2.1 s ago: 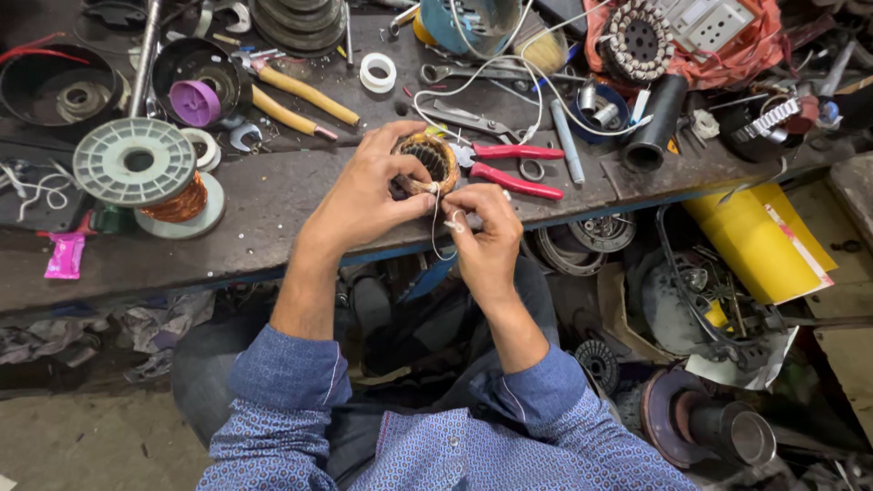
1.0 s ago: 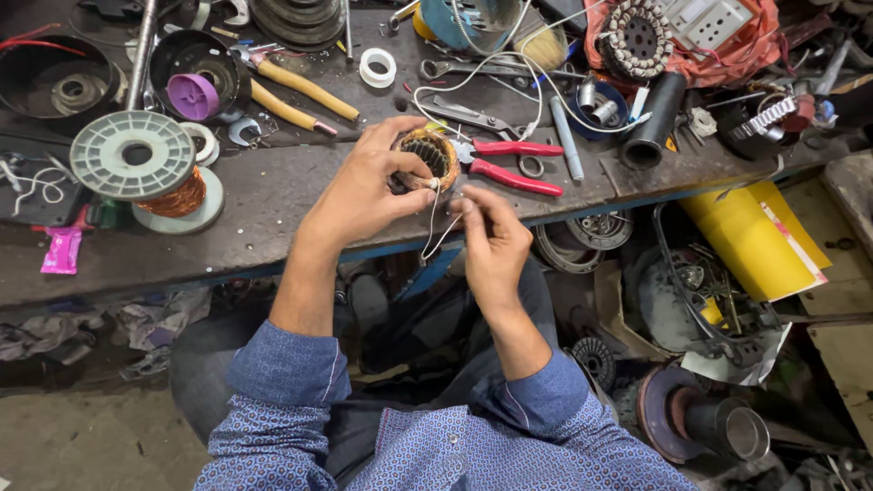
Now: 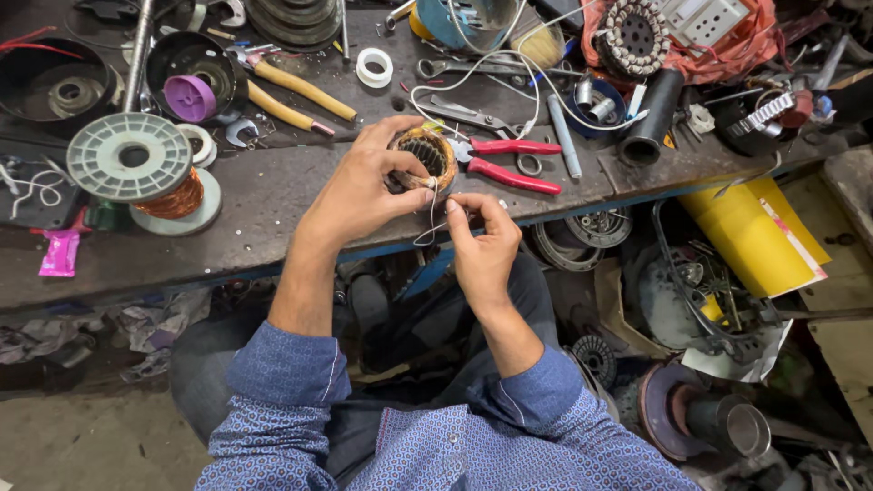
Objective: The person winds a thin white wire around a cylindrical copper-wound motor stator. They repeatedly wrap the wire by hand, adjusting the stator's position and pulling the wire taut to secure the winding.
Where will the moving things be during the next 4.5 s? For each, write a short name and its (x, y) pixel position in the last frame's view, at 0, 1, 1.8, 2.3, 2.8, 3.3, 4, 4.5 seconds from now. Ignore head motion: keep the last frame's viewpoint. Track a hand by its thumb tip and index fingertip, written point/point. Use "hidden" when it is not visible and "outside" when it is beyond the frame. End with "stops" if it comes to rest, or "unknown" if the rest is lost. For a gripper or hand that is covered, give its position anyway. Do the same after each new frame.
left hand: (429, 202)/(422, 182) (431, 173)/(424, 172) (425, 186)/(417, 182) (429, 185)/(420, 180) (433, 198)/(428, 188) stops
right hand: (451, 203)/(454, 199) (435, 211)/(440, 209) (431, 226)/(434, 210) (442, 218)/(446, 209) (446, 227)/(449, 223) (443, 233)/(448, 228) (452, 226)/(453, 212) (453, 219)/(453, 207)

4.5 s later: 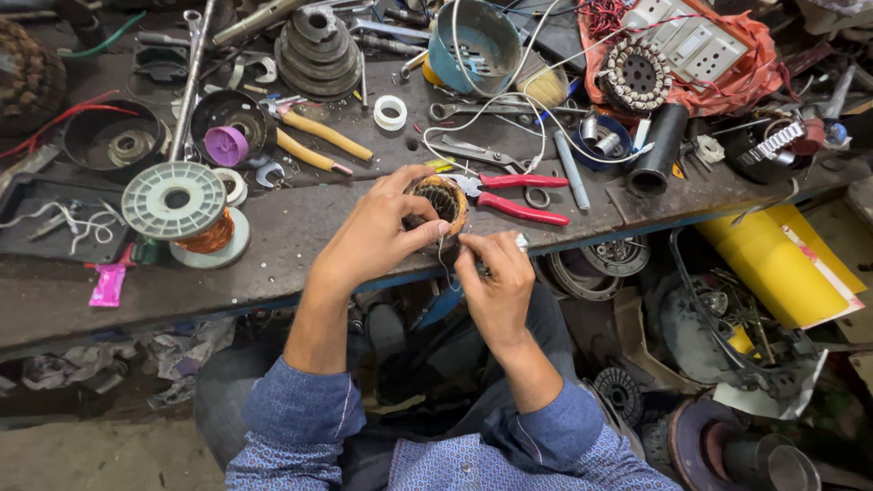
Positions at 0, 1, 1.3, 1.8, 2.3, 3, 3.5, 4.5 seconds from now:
copper-wound motor stator: (436, 207) (437, 208) (438, 209) (438, 210) (437, 212) (439, 213) (437, 212) (404, 218)
left hand: (445, 231)/(431, 224) (443, 215)/(435, 212) (436, 219)/(435, 214) (441, 221)/(435, 215) (441, 251)/(437, 229) (442, 219)/(430, 214) (439, 228)/(435, 228) (421, 217)/(409, 213)
right hand: (464, 250)/(464, 240) (455, 249)/(460, 244) (459, 244)/(465, 241) (458, 250)/(462, 245) (453, 251)/(457, 247) (456, 254)/(459, 251) (448, 257)/(452, 253) (438, 243)/(430, 233)

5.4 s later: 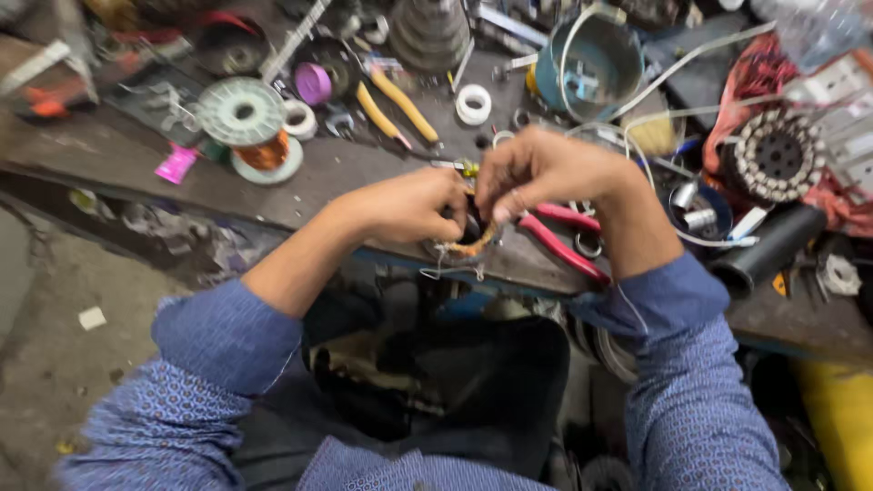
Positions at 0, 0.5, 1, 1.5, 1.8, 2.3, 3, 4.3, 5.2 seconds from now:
copper-wound motor stator: (467, 226) (468, 204) (470, 194) (472, 197) (461, 189) (462, 188) (466, 196) (464, 196) (466, 203)
thin white wire: (450, 267) (450, 267) (428, 236) (442, 226) (435, 228) (434, 232) (441, 235) (429, 243) (443, 237)
left hand: (452, 236)/(456, 231) (470, 247)/(465, 212) (455, 230)/(426, 219) (443, 217)/(438, 215) (443, 219)/(433, 222) (440, 223)/(422, 214) (440, 215)/(423, 215) (445, 226)/(443, 200) (436, 226)/(434, 224)
right hand: (496, 218)/(479, 203) (476, 155)/(479, 157) (480, 173)/(480, 155) (485, 169)/(493, 154) (449, 215)/(456, 194) (445, 232)/(450, 219) (462, 215)/(462, 196) (456, 216)/(461, 204) (458, 220)/(474, 204)

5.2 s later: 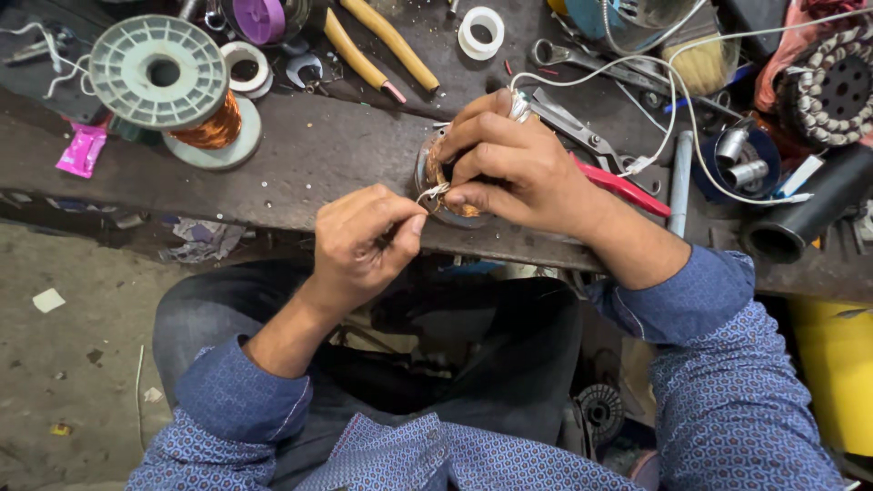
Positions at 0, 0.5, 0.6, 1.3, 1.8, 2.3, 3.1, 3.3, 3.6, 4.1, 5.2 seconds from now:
copper-wound motor stator: (454, 177) (470, 175) (467, 175) (460, 172) (464, 174) (462, 170) (472, 176) (474, 170) (475, 169) (470, 162) (484, 170)
left hand: (420, 213)/(416, 212) (405, 221)/(399, 228) (410, 225)/(403, 229) (422, 220)/(432, 207) (431, 220)/(432, 213) (432, 210)/(428, 206) (453, 233)/(448, 223) (452, 232)/(454, 219) (457, 236)/(456, 225) (441, 212)/(438, 198) (446, 235)/(443, 232)
right hand: (447, 201)/(466, 177) (486, 136)/(510, 108) (491, 126)/(514, 105) (479, 197)/(470, 190) (480, 196)/(469, 190) (477, 198)/(466, 192) (480, 225)/(480, 198) (483, 222)/(473, 189) (480, 215)/(468, 177) (463, 208)/(469, 185) (505, 138)/(502, 122)

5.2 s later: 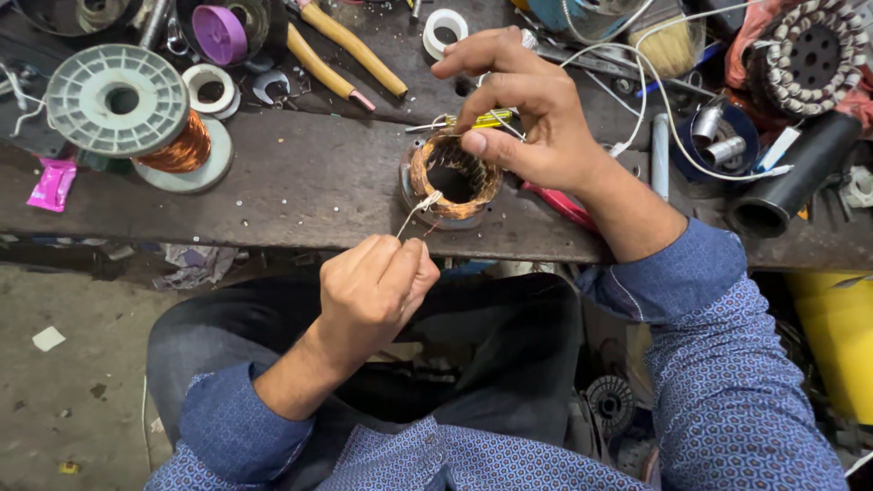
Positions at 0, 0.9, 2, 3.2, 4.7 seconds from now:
copper-wound motor stator: (452, 180) (451, 181) (449, 181) (445, 185) (443, 208)
thin white wire: (415, 213) (422, 211) (423, 210) (411, 210) (382, 211)
left hand: (422, 247)/(417, 245) (434, 242)/(435, 223) (429, 232)/(430, 222) (423, 229)/(415, 227) (399, 206)/(393, 195)
right hand: (468, 148)/(466, 131) (469, 158)/(469, 141) (460, 185)/(469, 166) (448, 244)/(435, 192) (418, 211)/(417, 182)

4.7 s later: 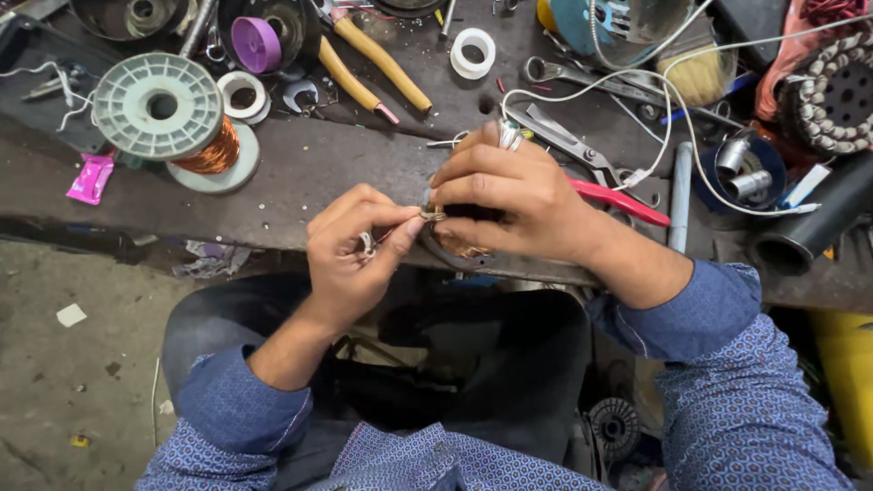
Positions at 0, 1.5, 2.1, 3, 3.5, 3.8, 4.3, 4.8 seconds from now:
copper-wound motor stator: (464, 225) (468, 212) (468, 202) (471, 205) (475, 206) (478, 205) (467, 208) (467, 208)
thin white wire: (402, 224) (428, 213) (425, 206) (432, 208) (433, 210) (439, 208) (435, 213) (392, 236)
left hand: (419, 219)/(414, 209) (433, 222)/(430, 215) (415, 238)/(410, 228) (419, 231)/(418, 226) (433, 241)/(432, 227) (436, 231)/(431, 226) (428, 236)/(426, 228) (394, 218)/(395, 197)
right hand: (438, 226)/(439, 199) (448, 223)/(451, 208) (492, 133)/(491, 102) (480, 159)/(477, 131) (479, 161)/(479, 135) (474, 162)/(478, 138) (487, 110)/(494, 97) (453, 323)/(465, 299)

